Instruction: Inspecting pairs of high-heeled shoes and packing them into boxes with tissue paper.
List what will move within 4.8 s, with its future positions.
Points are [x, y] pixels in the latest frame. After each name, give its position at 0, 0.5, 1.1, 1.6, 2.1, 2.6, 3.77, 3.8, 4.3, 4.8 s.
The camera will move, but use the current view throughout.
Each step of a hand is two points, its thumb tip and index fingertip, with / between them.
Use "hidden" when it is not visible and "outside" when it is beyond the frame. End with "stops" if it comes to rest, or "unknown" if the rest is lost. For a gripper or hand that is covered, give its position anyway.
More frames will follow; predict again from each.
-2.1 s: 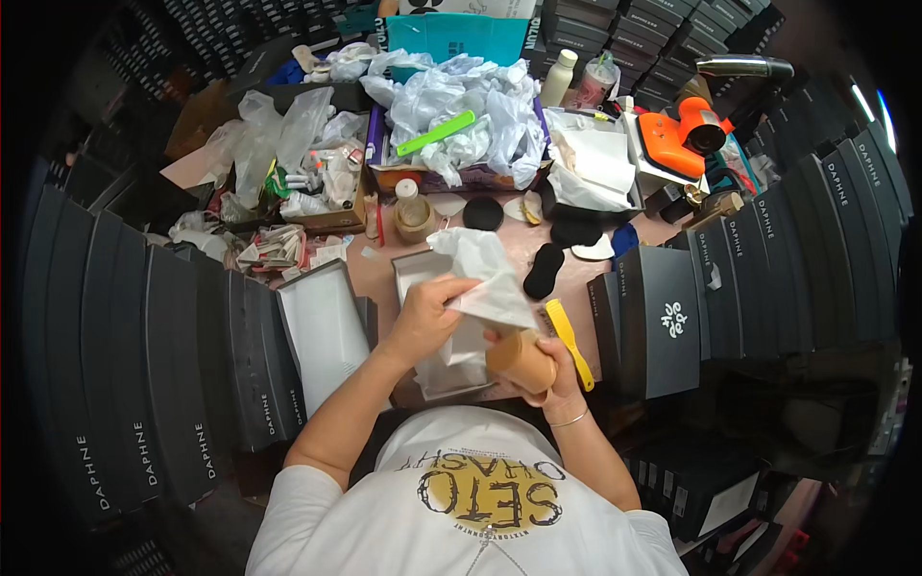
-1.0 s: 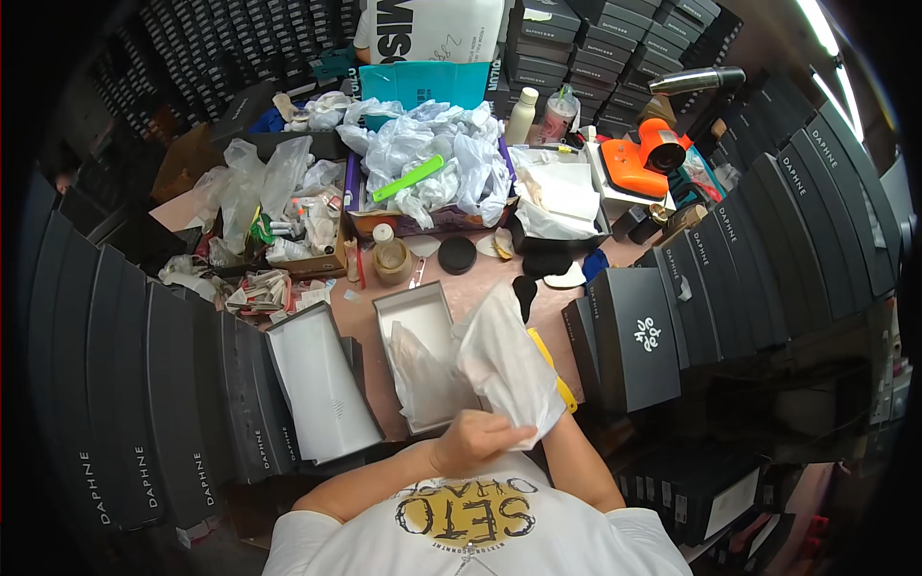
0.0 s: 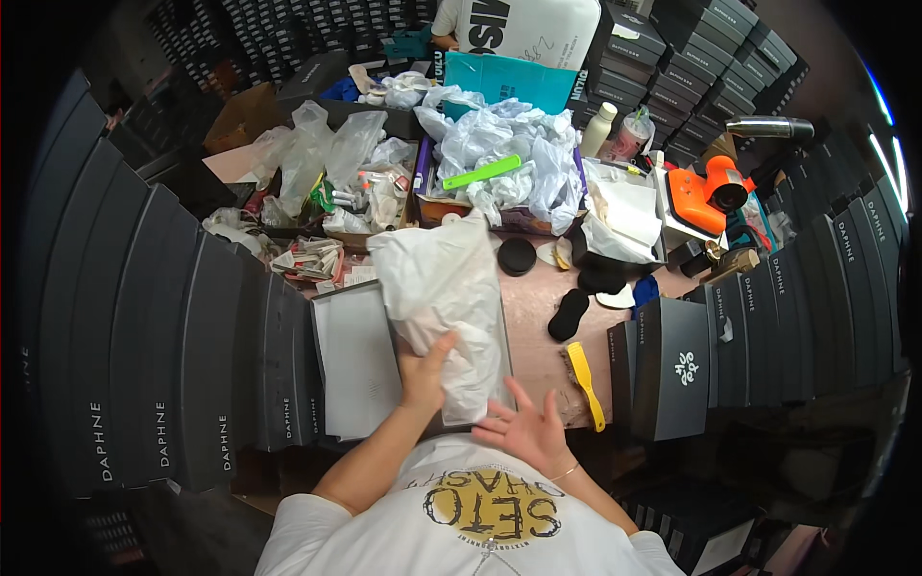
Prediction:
white shoe bag: [444, 310] [588, 393] [413, 256] [501, 367] [483, 344] [523, 362] [469, 331] [471, 331] [477, 347] hidden
shoe wrapped in white bag: [474, 373] [464, 376] [455, 369] [444, 361] [427, 349] [427, 349] [427, 349] [427, 349] [427, 349] hidden
grey shoebox base: [481, 347] [481, 347] [481, 347] [481, 347] [481, 347] [481, 347] [481, 347] [481, 347] [481, 347] [468, 365]
grey DAPHNE shoebox lid: [354, 360] [354, 360] [354, 360] [354, 360] [354, 360] [354, 360] [354, 360] [354, 360] [356, 356] [486, 356]
left hand: [452, 336]/[436, 315] [464, 375]/[471, 369] [378, 306]/[383, 291] [505, 388]/[502, 365] [473, 339]/[477, 331] [354, 358]/[327, 322] [454, 390]/[459, 376] [449, 391]/[453, 375] [403, 379]/[389, 387] [452, 391]/[435, 373]
right hand: [556, 391]/[494, 387] [613, 397]/[599, 380] [465, 392]/[470, 372] [528, 352]/[507, 344] [497, 345]/[492, 327] [544, 375]/[529, 352] [474, 359]/[471, 335] [478, 361]/[473, 337] [504, 372]/[506, 354] [509, 359]/[515, 354]

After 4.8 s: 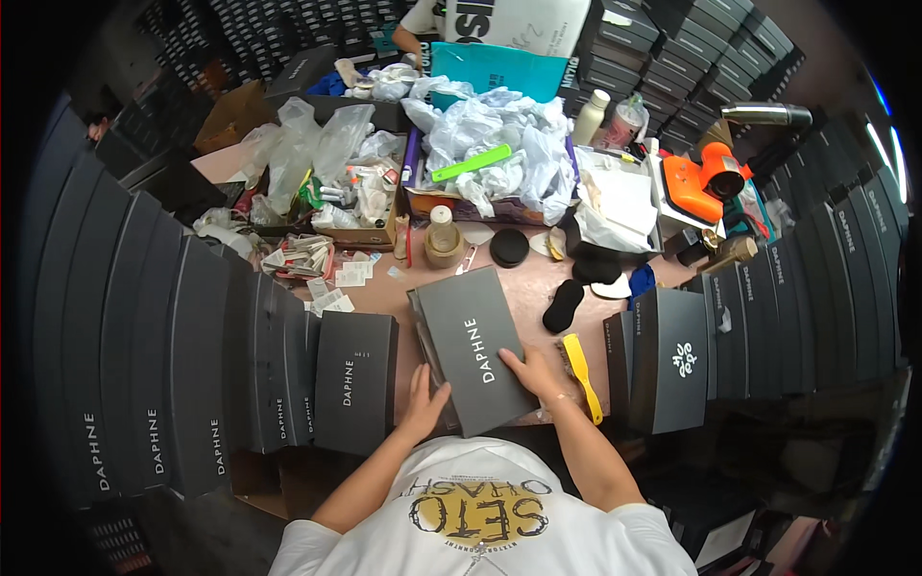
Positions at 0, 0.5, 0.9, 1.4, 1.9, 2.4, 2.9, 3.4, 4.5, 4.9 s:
grey shoebox base: [458, 360] [515, 358] [683, 351] [661, 401] [692, 411] [684, 408] stops
grey DAPHNE shoebox lid: [477, 350] [504, 350] [698, 338] [678, 323] [703, 345] [711, 337] stops
red card with gold characters: hidden hidden hidden hidden hidden [637, 450] [651, 439] [707, 471] hidden hidden
left hand: [445, 386]/[427, 368] [484, 397]/[482, 384] [647, 376]/[625, 338] [678, 354]/[654, 318] [688, 351]/[715, 307] [676, 332]/[672, 303] [675, 339]/[682, 313] [694, 351]/[704, 324] [677, 348]/[685, 324] [679, 350]/[689, 327]
right hand: [501, 352]/[508, 346] [542, 388]/[558, 341] [729, 384]/[732, 376] [649, 414]/[635, 410] [606, 428]/[598, 420] [631, 446]/[636, 452] [649, 447]/[653, 451] [712, 476]/[715, 470] unknown

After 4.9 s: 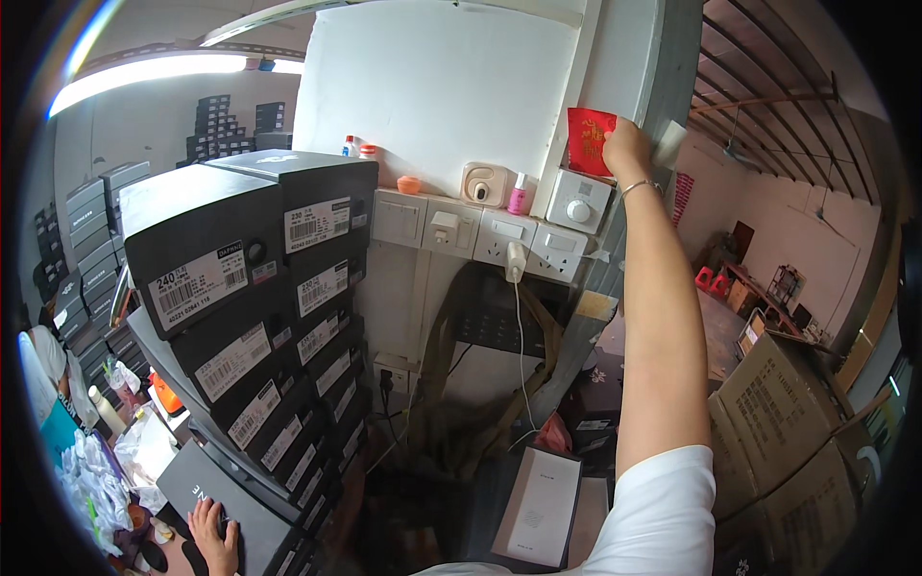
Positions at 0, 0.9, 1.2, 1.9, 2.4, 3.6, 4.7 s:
red card with gold characters: [591, 141] [591, 145] [508, 168] hidden hidden hidden hidden
left hand: [232, 530]/[215, 509] [235, 530]/[219, 510] [226, 524]/[209, 506] outside unknown
right hand: [615, 129]/[613, 128] [606, 109]/[623, 85] [338, 384]/[324, 348] outside unknown

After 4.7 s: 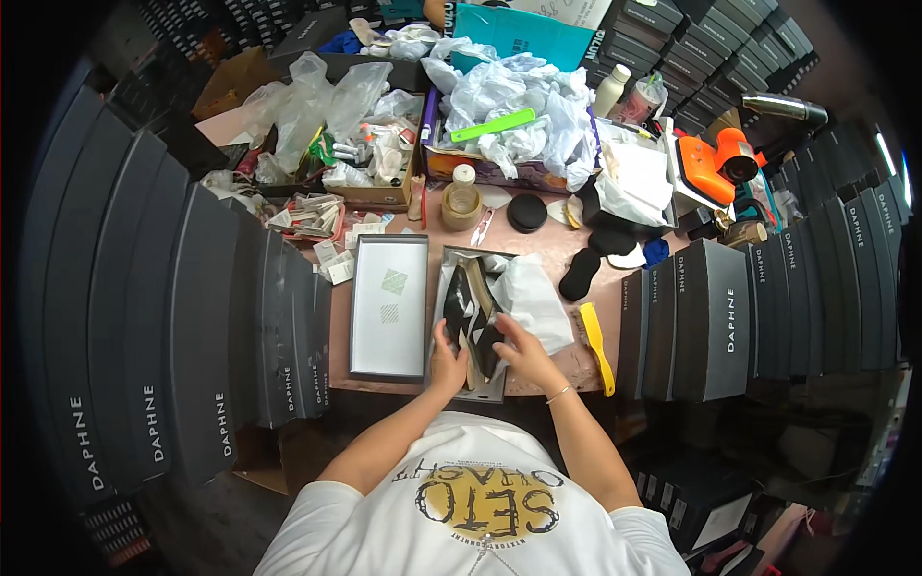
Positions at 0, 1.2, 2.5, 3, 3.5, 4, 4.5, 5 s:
black pointed high-heeled mule: [458, 307] [356, 313] [452, 345] [443, 341] [458, 364] [448, 367] [438, 358] [449, 376]
black pointed high-heeled mule: [486, 320] [443, 326] [521, 327] [491, 317] [472, 280] stops
black oval sponge pad: [579, 274] [579, 274] [579, 274] [579, 274] [579, 274] [582, 265] [527, 222] [474, 313]
left hand: [468, 349]/[441, 318] [433, 360]/[437, 341] [464, 368]/[471, 396] [455, 362]/[463, 389] [458, 316]/[489, 325] [446, 322]/[474, 332] [423, 309]/[459, 311] [436, 313]/[469, 314]
right hand: [496, 348]/[501, 317] [498, 321]/[532, 259] [502, 361]/[499, 383] [499, 332]/[495, 323] [527, 282]/[536, 279] [580, 274]/[596, 254] [526, 231]/[530, 206] [469, 319]/[479, 319]

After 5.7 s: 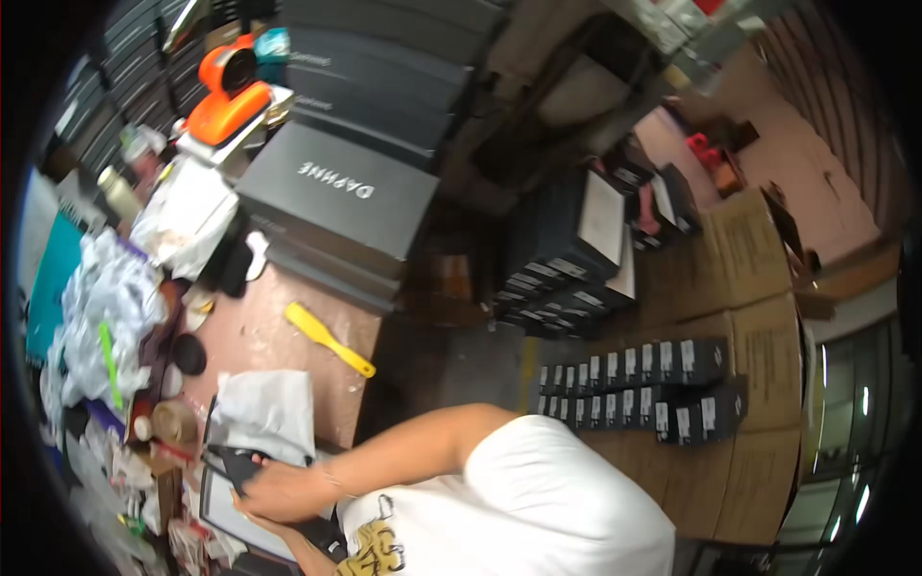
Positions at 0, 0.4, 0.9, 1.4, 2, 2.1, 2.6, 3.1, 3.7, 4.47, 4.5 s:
black pointed high-heeled mule: [267, 482] [242, 510] [247, 529] [270, 536] [208, 554] [203, 558] [199, 565] outside stops
black pointed high-heeled mule: [214, 484] [214, 484] [214, 484] [214, 484] [214, 484] [214, 484] [214, 484] [260, 456] [239, 496] [285, 471] [287, 479]
black oval sponge pad: [302, 507] [335, 515] [235, 486] [229, 488] [287, 561] [284, 544] [268, 519] [290, 435] [195, 344] [212, 444] [230, 468]
left hand: [229, 483]/[244, 461] [219, 488]/[228, 457] [223, 509]/[232, 474] [247, 513]/[252, 483] [191, 536]/[193, 516] [192, 551]/[183, 526] [189, 547]/[175, 514] [307, 480]/[286, 469] [272, 514]/[276, 505] [324, 488]/[328, 488] [322, 489]/[328, 489]
right hand: [269, 511]/[256, 501] [322, 525]/[310, 529] [248, 491]/[233, 487] [243, 497]/[232, 496] [301, 549]/[278, 560] [303, 538]/[281, 549] [287, 513]/[259, 526] [293, 437]/[274, 429] [197, 347]/[180, 338] [231, 471]/[231, 460] [232, 473]/[232, 462]

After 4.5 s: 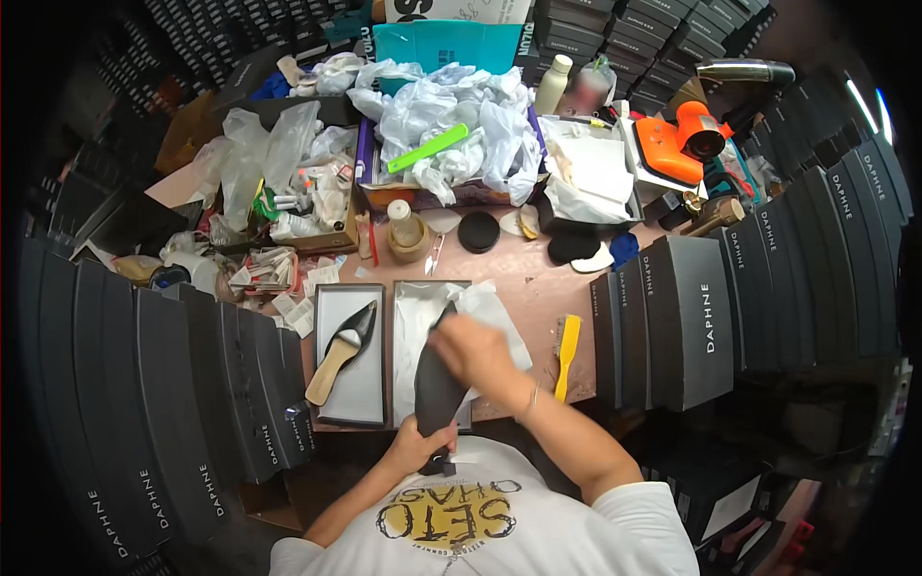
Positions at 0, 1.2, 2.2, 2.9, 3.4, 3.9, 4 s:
black pointed high-heeled mule: [438, 386] [346, 335] [379, 323] [430, 339] [417, 367] [417, 353] [407, 354]
black oval sponge pad: [438, 337] [441, 413] [462, 384] [453, 415] [456, 431] [449, 421] [445, 423]
left hand: [455, 427]/[453, 429] [342, 348]/[379, 347] [354, 337]/[403, 337] [418, 374]/[384, 333] [411, 359]/[383, 302] [416, 390]/[419, 373] [403, 380]/[413, 369]
right hand: [435, 341]/[448, 339] [460, 422]/[444, 407] [480, 388]/[469, 372] [435, 376]/[426, 378] [431, 411]/[424, 403] [426, 388]/[422, 387] [425, 389]/[420, 387]

